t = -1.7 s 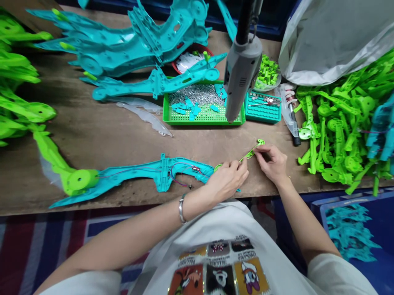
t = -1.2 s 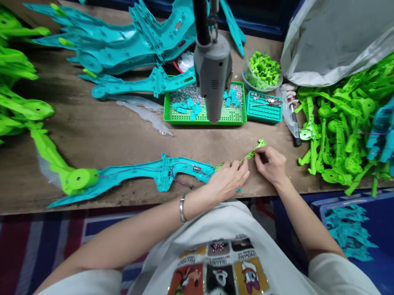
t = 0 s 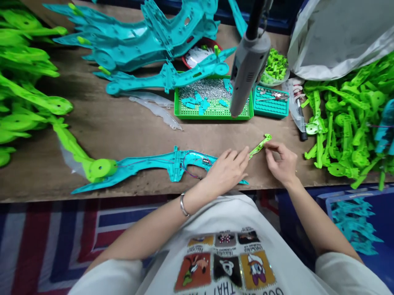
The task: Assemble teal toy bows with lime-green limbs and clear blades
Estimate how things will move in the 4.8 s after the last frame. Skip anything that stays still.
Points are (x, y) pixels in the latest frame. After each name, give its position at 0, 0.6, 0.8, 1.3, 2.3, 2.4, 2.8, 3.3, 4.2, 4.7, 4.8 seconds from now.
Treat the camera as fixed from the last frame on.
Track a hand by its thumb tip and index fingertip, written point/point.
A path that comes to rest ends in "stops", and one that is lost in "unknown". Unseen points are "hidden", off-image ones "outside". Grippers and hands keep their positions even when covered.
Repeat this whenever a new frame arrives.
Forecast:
left hand: (246, 173)/(249, 157) (241, 171)/(238, 165) (239, 169)/(235, 169) (234, 166)/(231, 169) (228, 173)/(231, 170) (225, 176)/(231, 170) (221, 173)/(221, 171) (219, 168)/(219, 169) (207, 165)/(208, 170) (207, 162)/(208, 167) (209, 161)/(210, 164)
right hand: (268, 152)/(266, 145) (250, 162)/(245, 163) (247, 160)/(244, 162) (248, 161)/(242, 164) (249, 163)/(242, 163) (249, 163)/(242, 163) (249, 163)/(242, 163) (238, 177)/(231, 172) (232, 178)/(218, 166) (231, 176)/(216, 165) (230, 176)/(215, 164)

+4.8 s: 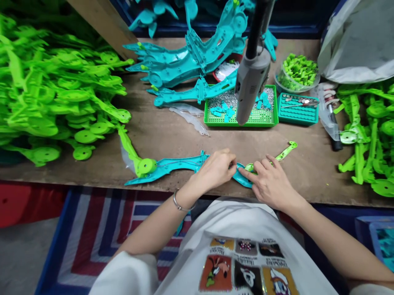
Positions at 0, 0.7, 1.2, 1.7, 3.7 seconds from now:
right hand: (254, 181)/(240, 169) (256, 181)/(244, 169) (256, 181)/(247, 170) (256, 181)/(249, 173) (255, 180)/(239, 168)

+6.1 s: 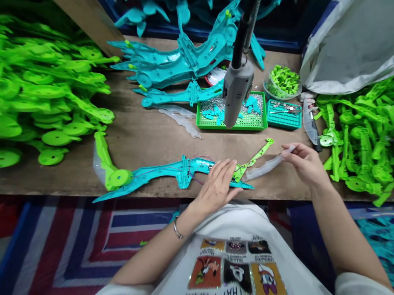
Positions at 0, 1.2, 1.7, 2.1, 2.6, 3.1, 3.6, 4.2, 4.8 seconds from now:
lime-green limb base half: (252, 161) (254, 158) (257, 156) (257, 154) (262, 159) (260, 160) (259, 162) (273, 151) (269, 158)
clear plastic blade: (268, 166) (256, 160) (263, 154) (272, 155) (284, 162) stops
lime-green limb cover half: hidden hidden hidden hidden hidden hidden (335, 125) (273, 156) (268, 165)
left hand: (241, 189)/(239, 162) (253, 190)/(249, 157) (249, 192)/(255, 167) (247, 187)/(254, 166) (254, 192)/(262, 169) (246, 190)/(253, 172) (242, 188)/(249, 173) (252, 181)/(265, 172) (258, 183)/(260, 162)
right hand: (285, 154)/(286, 146) (267, 149)/(272, 149) (265, 146)/(270, 150) (270, 141)/(276, 149) (338, 143)/(335, 132) (339, 147)/(333, 148) (356, 105)/(350, 108) (307, 165)/(297, 154) (287, 145)/(289, 144)

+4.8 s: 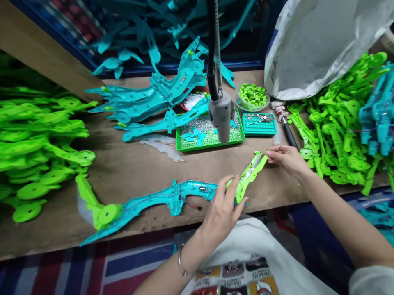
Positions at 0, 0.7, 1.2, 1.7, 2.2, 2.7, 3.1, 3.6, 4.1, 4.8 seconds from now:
clear plastic blade: (252, 173) (252, 173) (252, 174) (248, 178) (247, 180) (238, 193) (238, 191) (236, 191) (246, 180) (241, 180)
lime-green limb cover half: (251, 177) (245, 173) (247, 172) (247, 173) (250, 172) (245, 178) (244, 177) (243, 178) (245, 176) (240, 175)
teal toy bow body: (174, 197) (174, 197) (174, 197) (174, 197) (175, 195) (166, 194) (166, 197) (170, 198) (178, 201) (174, 199)
left hand: (243, 197)/(240, 176) (238, 194)/(237, 176) (241, 193)/(240, 175) (241, 194)/(242, 177) (243, 197)/(242, 177) (234, 191)/(230, 184) (230, 203)/(230, 190) (228, 202)/(229, 189) (226, 198)/(227, 189) (224, 189)/(224, 187)
right hand: (266, 154)/(269, 151) (257, 152)/(259, 151) (257, 155)/(259, 152) (254, 157)/(258, 156) (248, 169)/(250, 169) (243, 175)/(246, 173) (239, 177)/(243, 173) (239, 176)/(244, 171) (227, 199)/(228, 190) (224, 195)/(225, 189)

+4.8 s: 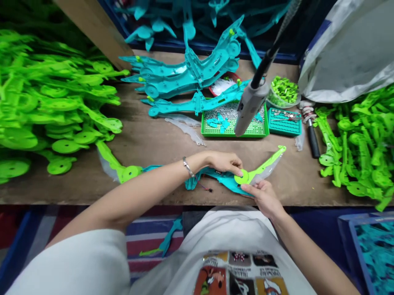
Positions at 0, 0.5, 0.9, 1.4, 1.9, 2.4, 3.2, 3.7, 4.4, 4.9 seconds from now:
grey hanging electric screwdriver: (251, 105) (251, 105) (251, 105) (267, 105) (308, 95) (279, 97) (290, 97) (278, 160) (268, 141) (272, 98)
clear plastic blade: (266, 172) (257, 175) (260, 171) (260, 164) stops
lime-green limb cover half: (261, 168) (258, 166) (256, 166) (252, 162) (252, 162) (252, 162) (252, 162) (245, 168) (245, 169) (253, 161)
teal toy bow body: (192, 179) (190, 177) (189, 173) (189, 165) stops
left hand: (245, 178)/(241, 176) (241, 179)/(237, 177) (241, 176)/(239, 173) (233, 166)/(235, 160) (230, 195)/(239, 185) (235, 191)/(237, 189) (234, 190)/(234, 186) (249, 185)/(245, 167) stops
right hand: (246, 184)/(244, 179) (266, 155)/(264, 155) (278, 142)/(276, 141) (251, 137)/(268, 107) (269, 109)/(274, 97) (257, 105)/(263, 101) (263, 106)/(269, 100) (250, 163)/(253, 153) (247, 156)/(246, 142) (254, 106)/(260, 102)

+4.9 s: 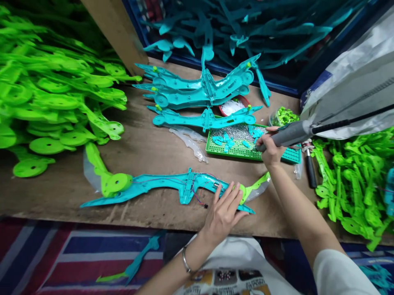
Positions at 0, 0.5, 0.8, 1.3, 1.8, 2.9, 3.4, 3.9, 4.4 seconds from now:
grey hanging electric screwdriver: (288, 135) (285, 132) (324, 162) (301, 180) (321, 146) (344, 156) (323, 159) (351, 164) (371, 191)
clear plastic blade: (259, 189) (259, 189) (259, 189) (259, 189) (259, 189) (259, 189) (259, 189) (259, 189) (268, 186)
lime-green limb cover half: (254, 186) (255, 185) (258, 183) (255, 186) (258, 184) (259, 183) (259, 183) (259, 184) (268, 180)
left hand: (246, 213)/(245, 193) (247, 214)/(244, 193) (257, 218)/(255, 191) (256, 214)/(256, 192) (255, 213)/(256, 192) (254, 213)/(258, 192) (253, 212)/(259, 192) (262, 217)/(260, 190) (267, 192)/(265, 192)
right hand: (264, 135)/(270, 132) (261, 133)/(266, 130) (283, 160)/(287, 153) (268, 178)/(271, 173) (285, 145)/(289, 139) (303, 149)/(307, 144) (295, 155)/(300, 152) (308, 161)/(308, 160) (313, 186)/(315, 176)

